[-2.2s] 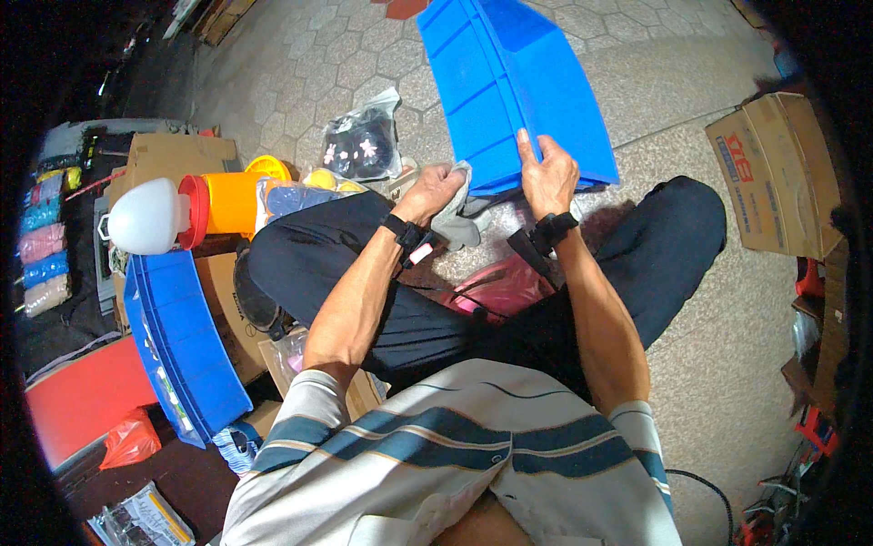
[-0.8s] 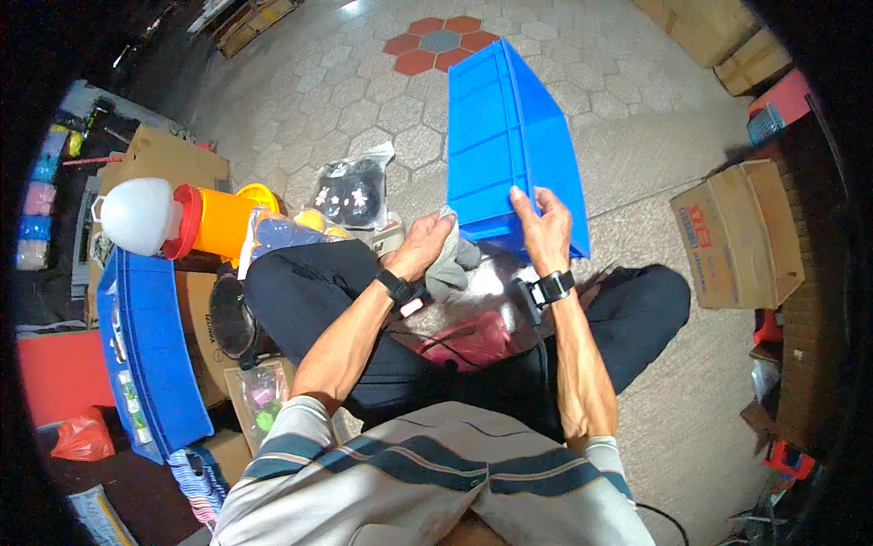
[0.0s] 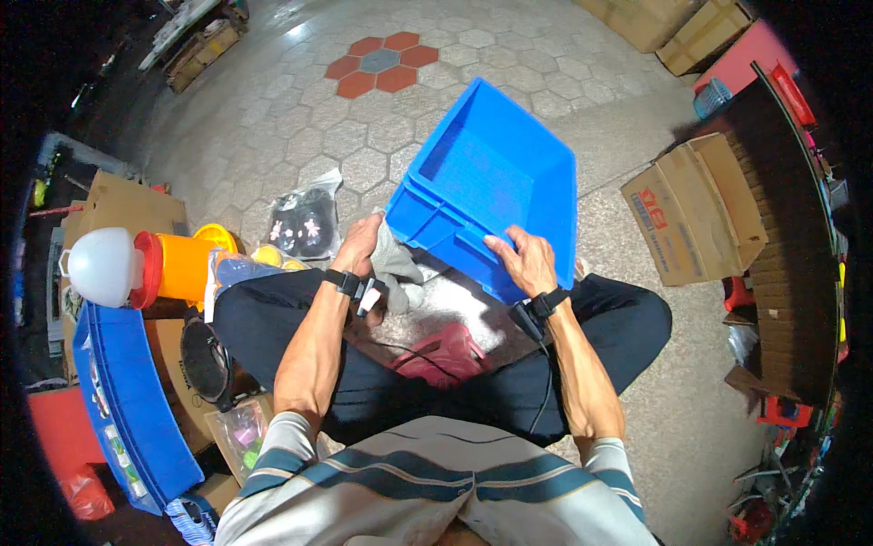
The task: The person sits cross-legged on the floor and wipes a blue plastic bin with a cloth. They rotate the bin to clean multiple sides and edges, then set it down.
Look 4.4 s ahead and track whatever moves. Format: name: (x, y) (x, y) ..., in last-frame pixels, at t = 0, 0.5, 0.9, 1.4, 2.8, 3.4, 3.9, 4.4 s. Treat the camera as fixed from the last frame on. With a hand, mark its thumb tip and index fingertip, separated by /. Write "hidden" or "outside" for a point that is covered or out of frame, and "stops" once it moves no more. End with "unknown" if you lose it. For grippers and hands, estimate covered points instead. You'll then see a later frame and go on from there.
blue plastic bin: (488, 188) (483, 195) (474, 195) (467, 199) (469, 203) (474, 205) (477, 207) (485, 204)
grey cloth: (394, 268) (395, 264) (389, 264) (390, 263) (389, 252) stops
right hand: (489, 239)/(513, 252) (480, 224)/(502, 238) (482, 206)/(507, 225) (465, 217)/(489, 226) (453, 223)/(477, 231) (457, 238)/(479, 243) (469, 245)/(487, 247) (496, 244)/(513, 245)

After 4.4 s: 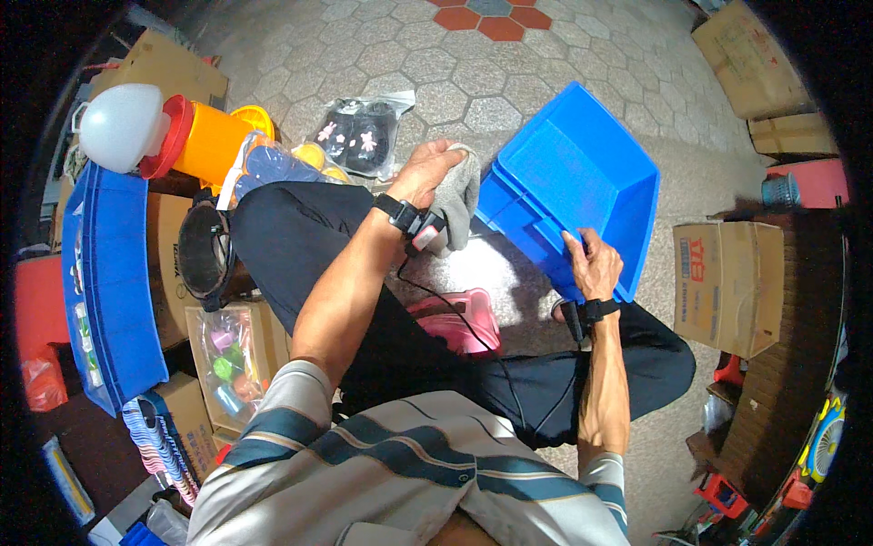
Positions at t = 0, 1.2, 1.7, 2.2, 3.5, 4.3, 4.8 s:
blue plastic bin: (570, 191) (568, 191) (559, 183) (551, 187) (555, 192) (549, 185) (552, 184)
grey cloth: (457, 198) (453, 212) (474, 208) (467, 215) (466, 238) (475, 231) (486, 251)
left hand: (469, 155)/(472, 151) (474, 184)/(464, 186) (490, 176)/(479, 185) (474, 167)/(472, 178) (487, 225)/(478, 227) (503, 214)/(503, 223) (507, 242)/(503, 249)
right hand: (566, 234)/(579, 241) (558, 231)/(572, 234) (527, 211)/(542, 219) (513, 212)/(526, 215) (528, 224)/(540, 226) (517, 203)/(531, 205) (526, 201)/(540, 205)

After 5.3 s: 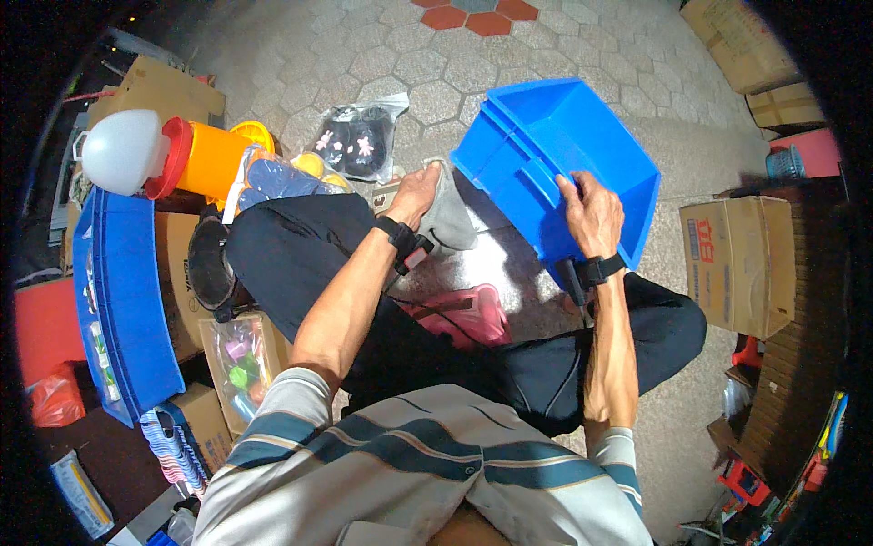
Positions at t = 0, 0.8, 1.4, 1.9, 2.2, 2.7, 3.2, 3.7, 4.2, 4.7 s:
blue plastic bin: (557, 169) (564, 169) (558, 174) (558, 177) (558, 177) (557, 179) (557, 179) (556, 182) (560, 195) (558, 194)
grey cloth: (447, 210) (450, 206) (449, 215) (442, 231) (441, 221) (447, 219) (448, 214) (459, 217) (468, 226) (479, 221)
left hand: (439, 163)/(442, 177) (452, 164)/(448, 167) (451, 176)/(446, 177) (448, 216)/(430, 204) (444, 189)/(425, 176) (448, 180)/(439, 181) (454, 184)/(447, 185) (464, 203)/(460, 205) (473, 199)/(473, 200) (481, 216)/(482, 210)
right hand: (561, 180)/(572, 181) (542, 188)/(556, 187) (532, 200)/(543, 200) (544, 205)/(556, 202) (543, 204)/(554, 202) (540, 207)/(551, 207) (543, 202)/(554, 202) (557, 207)/(567, 207) (569, 227)/(579, 224) (566, 224)/(576, 222)

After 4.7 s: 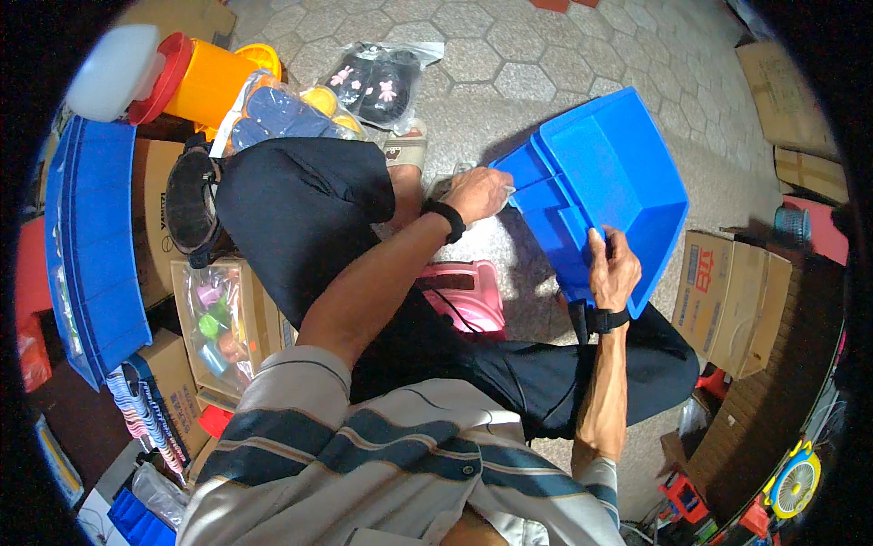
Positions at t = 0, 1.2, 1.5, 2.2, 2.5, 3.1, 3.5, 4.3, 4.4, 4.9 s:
grey cloth: (499, 199) (478, 209) (482, 225) (485, 194) (484, 195) (482, 207) (473, 197) (476, 195) (470, 192) (477, 208)
left hand: (503, 195)/(505, 188) (508, 196)/(487, 185) (497, 228)/(493, 206) (495, 170)/(483, 161) (494, 162)/(494, 171) (501, 182)/(491, 188) (490, 172)/(478, 183) (490, 183)/(467, 184) (487, 172)/(453, 174) (474, 188)/(472, 189)
right hand: (596, 232)/(604, 230) (589, 227)/(599, 226) (589, 219)/(598, 219) (573, 201)/(583, 203) (568, 198)/(578, 200) (565, 199)/(575, 200) (559, 198)/(568, 199) (560, 196)/(570, 198) (559, 194)/(569, 196) (559, 189)/(571, 189)

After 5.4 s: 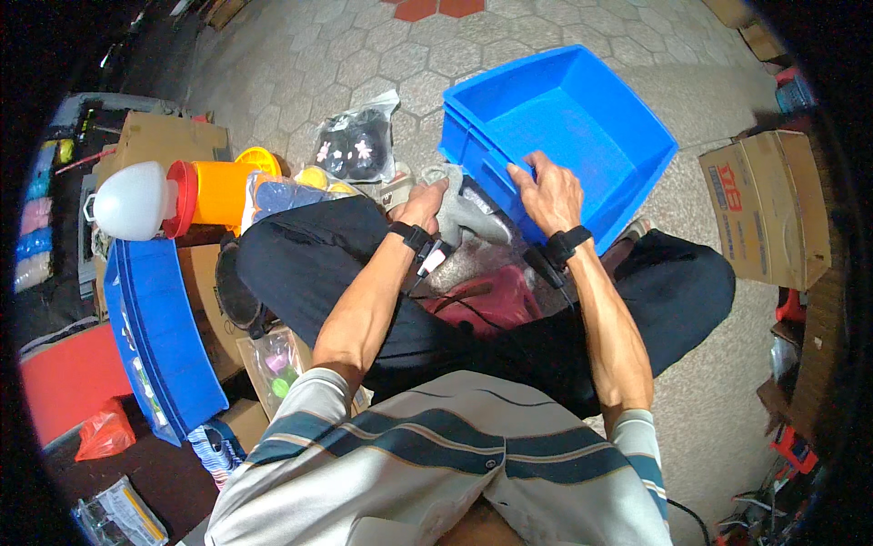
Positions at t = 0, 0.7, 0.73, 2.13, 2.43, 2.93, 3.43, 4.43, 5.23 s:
grey cloth: (464, 209) (463, 208) (463, 209) (462, 203) (465, 203) (460, 199) (462, 191) (465, 184) (462, 181)
left hand: (447, 181)/(446, 189) (449, 185)/(452, 188) (447, 187)/(448, 191) (452, 174)/(454, 178) (461, 164)/(456, 166) (442, 161)/(441, 168) (464, 159)/(456, 169) (461, 143)/(457, 156) (464, 133)/(456, 137)
right hand: (512, 169)/(530, 164) (510, 171)/(528, 166) (511, 171)/(528, 167) (503, 177)/(516, 174) (501, 181)/(515, 182) (503, 177)/(516, 172) (506, 176)/(519, 175) (545, 224)/(564, 230) (545, 211)/(568, 223)

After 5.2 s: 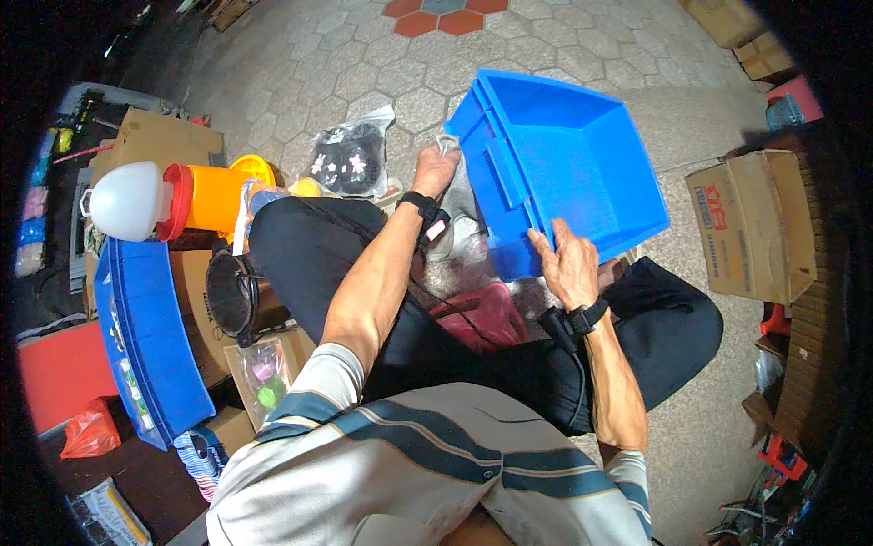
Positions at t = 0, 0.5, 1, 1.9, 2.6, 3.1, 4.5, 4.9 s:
blue plastic bin: (554, 171) (554, 172) (555, 159) (552, 161) (552, 157) (550, 148) (558, 153) (562, 151)
grey cloth: (453, 199) (459, 191) (470, 200) (477, 188) (466, 187) (465, 201) (469, 210) (483, 212)
left hand: (457, 152)/(449, 156) (465, 154)/(468, 160) (476, 179)/(485, 175) (494, 141)/(478, 135) (459, 143)/(471, 143) (471, 167)/(482, 169) (479, 188)/(486, 179) (502, 192)/(505, 179)
right hand: (534, 232)/(555, 244) (540, 233)/(564, 244) (530, 209)/(553, 224) (519, 220)/(541, 229) (527, 208)/(553, 223) (523, 199)/(543, 205) (509, 200)/(524, 201) (507, 205)/(523, 206)

